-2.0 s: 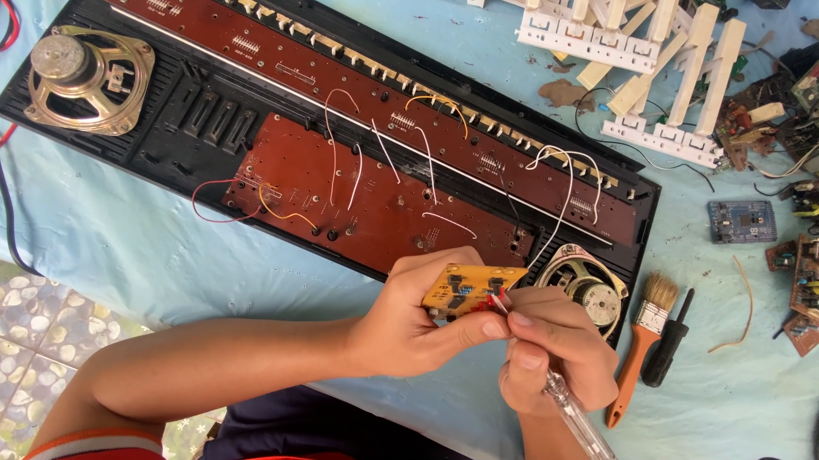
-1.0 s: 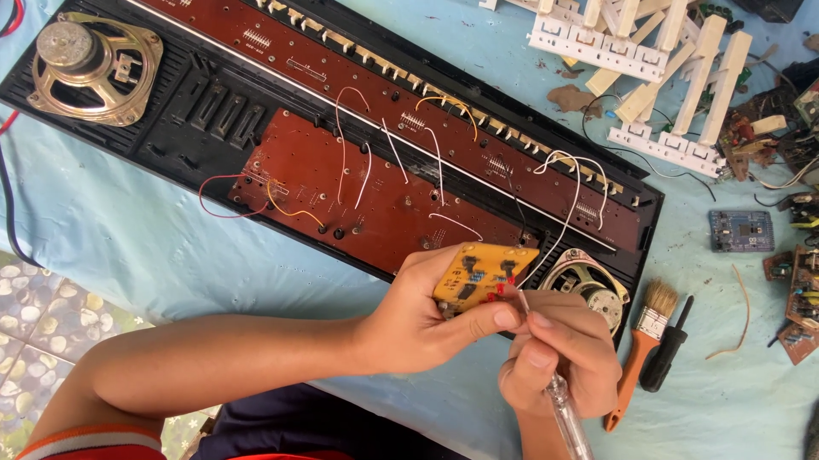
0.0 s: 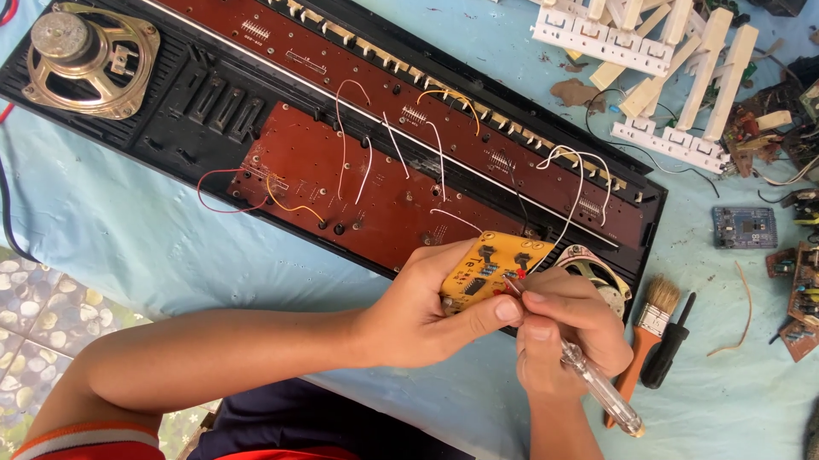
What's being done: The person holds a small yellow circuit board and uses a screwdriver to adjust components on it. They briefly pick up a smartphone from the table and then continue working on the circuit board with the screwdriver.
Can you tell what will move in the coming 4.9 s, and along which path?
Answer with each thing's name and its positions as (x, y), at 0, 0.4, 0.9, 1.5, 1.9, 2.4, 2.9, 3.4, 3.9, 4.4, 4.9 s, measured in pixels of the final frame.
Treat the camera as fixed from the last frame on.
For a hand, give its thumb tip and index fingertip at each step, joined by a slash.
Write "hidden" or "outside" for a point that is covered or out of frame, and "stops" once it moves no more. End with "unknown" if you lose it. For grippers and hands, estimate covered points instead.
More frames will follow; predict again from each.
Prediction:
clear-handled tester screwdriver: (576, 360) (582, 355) (582, 352) (581, 359) (578, 362) (576, 366) (574, 370) (579, 375) (598, 369) (587, 356) (580, 350)
left hand: (514, 305)/(505, 293) (518, 307)/(517, 291) (516, 306)/(519, 289) (512, 310)/(512, 307) (514, 310)/(509, 309) (514, 312)/(506, 309) (512, 317)/(501, 309) (515, 320)/(498, 310) (517, 322)/(522, 236) (504, 306)/(528, 207) (499, 295)/(523, 207)
right hand: (539, 319)/(534, 300) (545, 320)/(535, 301) (542, 319)/(534, 300) (536, 318)/(533, 302) (531, 322)/(532, 301) (540, 327)/(536, 304) (545, 326)/(539, 310) (548, 328)/(543, 313) (568, 331)/(560, 311) (542, 332)/(545, 296) (532, 316)/(540, 292)

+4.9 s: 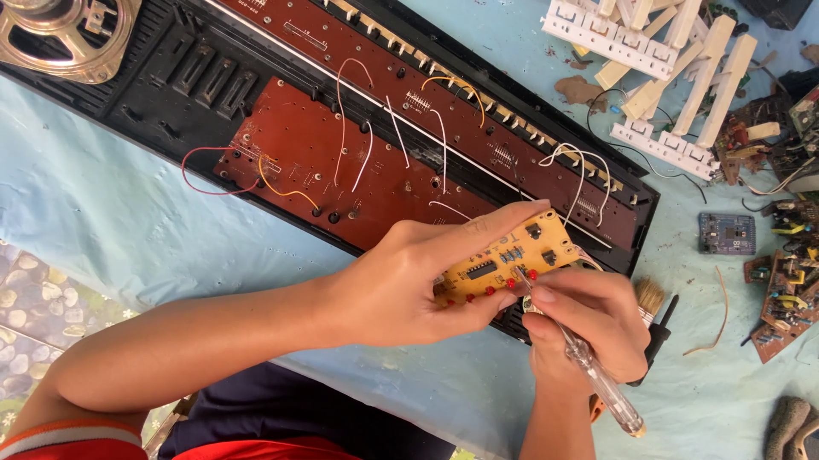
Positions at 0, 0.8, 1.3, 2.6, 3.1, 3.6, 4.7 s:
small yellow circuit board: (505, 261) (504, 262) (507, 270) (517, 323) (518, 325) (519, 327) (528, 335)
clear-handled tester screwdriver: (581, 353) (585, 350) (615, 365) (655, 325) (649, 327) (653, 338) (676, 368)
left hand: (503, 294)/(536, 205) (508, 296)/(538, 209) (499, 303)/(545, 227) (523, 361)/(553, 296) (525, 360)/(556, 301) (527, 362)/(556, 302) (528, 370)/(562, 304)
right hand: (534, 317)/(542, 292) (543, 311)/(540, 295) (552, 313)/(536, 303) (728, 340)/(666, 292) (722, 342)/(652, 299) (729, 365)/(657, 310) (759, 414)/(689, 343)

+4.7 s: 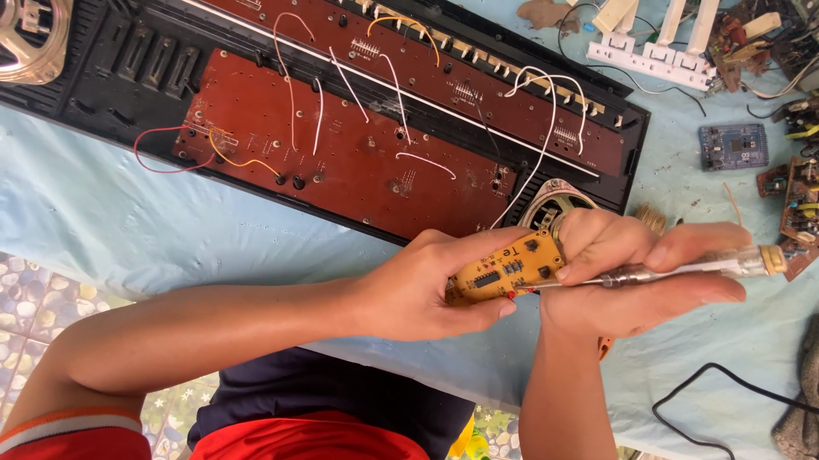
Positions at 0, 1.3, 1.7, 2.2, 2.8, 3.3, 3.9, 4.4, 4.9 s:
clear-handled tester screwdriver: (649, 273) (652, 273) (652, 276) (644, 269) (649, 274) (642, 276) (649, 287) (650, 242) (648, 243)
left hand: (508, 305)/(534, 233) (513, 294)/(516, 216) (514, 297)/(517, 216) (512, 298)/(517, 218) (514, 304)/(522, 219) (512, 299)/(520, 217) (515, 295)/(524, 221) stops
right hand: (733, 303)/(664, 247) (719, 268)/(760, 214) (738, 296)/(694, 247) (717, 275)/(678, 234) (725, 306)/(684, 241) (717, 305)/(681, 246) (710, 336)/(680, 256) (714, 266)/(657, 209) (720, 267)/(649, 222)

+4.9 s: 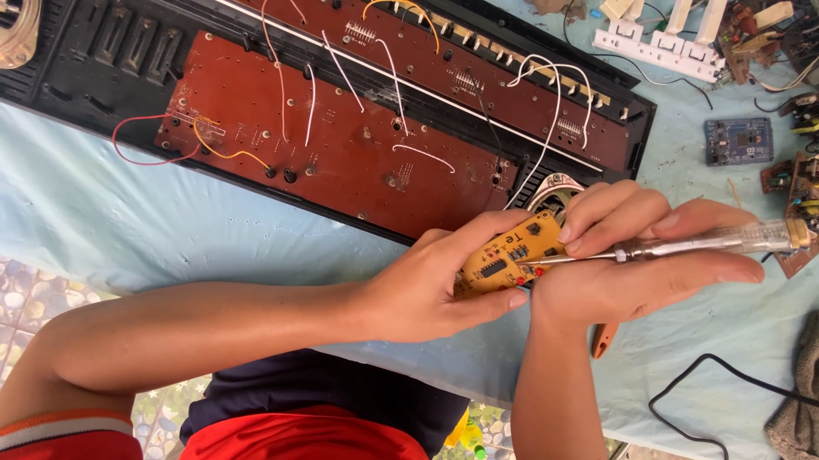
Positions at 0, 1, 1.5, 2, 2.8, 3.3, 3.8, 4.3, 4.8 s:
clear-handled tester screwdriver: (663, 248) (630, 248) (646, 248) (649, 244) (664, 270) (670, 305) (664, 292) (686, 292) (664, 284)
left hand: (520, 297)/(531, 215) (517, 311)/(537, 238) (516, 313)/(544, 238) (520, 293)/(546, 218) (518, 293)/(542, 212) (521, 292)/(540, 210) stops
right hand: (744, 278)/(663, 224) (724, 246)/(615, 221) (704, 223)/(620, 230) (706, 239)/(637, 222) (735, 286)/(654, 252) (724, 353)/(669, 278) (733, 333)/(671, 268) (765, 334)/(691, 267) (724, 318)/(666, 258)

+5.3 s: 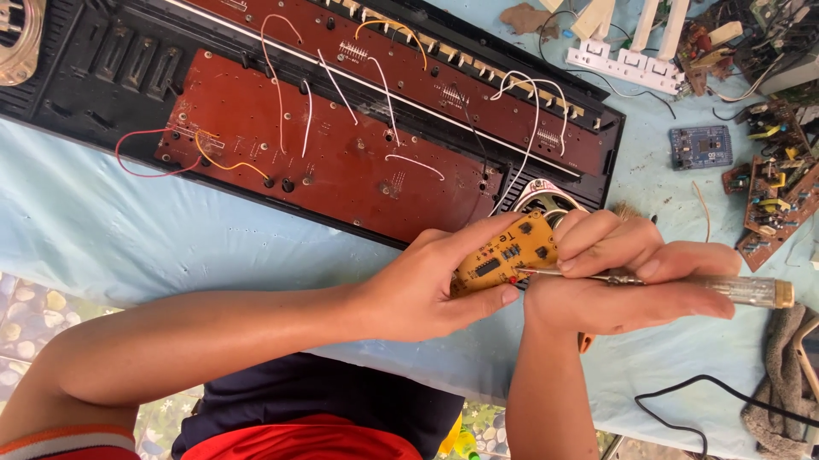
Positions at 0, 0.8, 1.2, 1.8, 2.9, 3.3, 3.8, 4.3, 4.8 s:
right hand: (722, 308)/(655, 261) (709, 299)/(642, 254) (713, 298)/(645, 253) (710, 293)/(645, 249) (703, 314)/(647, 254) (720, 305)/(658, 253) (709, 317)/(653, 256) (704, 312)/(650, 251) (716, 274)/(654, 247)

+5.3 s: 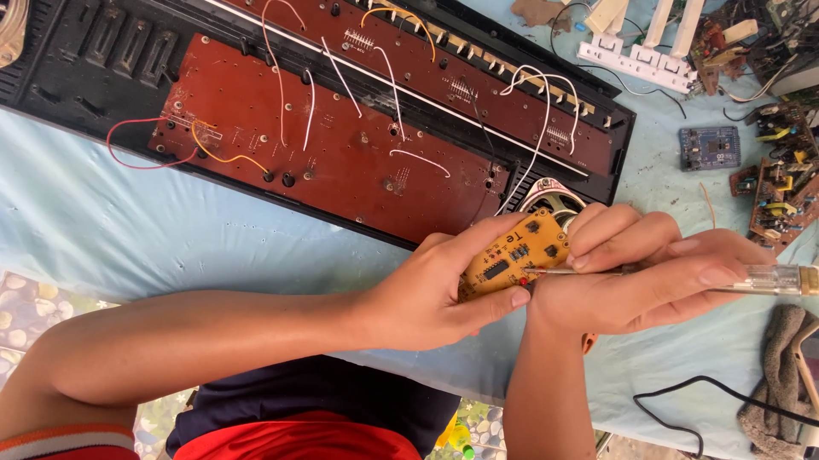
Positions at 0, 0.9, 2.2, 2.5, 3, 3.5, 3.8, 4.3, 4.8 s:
clear-handled tester screwdriver: (672, 275) (668, 270) (661, 237) (644, 213) (651, 225) (677, 255) (675, 256) (680, 250) (681, 257)
right hand: (719, 269)/(743, 227) (702, 258)/(720, 220) (714, 223)/(638, 222) (685, 185)/(614, 210) (698, 210)/(632, 205) (749, 266)/(659, 224) (754, 266)/(661, 235) (751, 247)/(652, 231) (761, 259)/(658, 240)

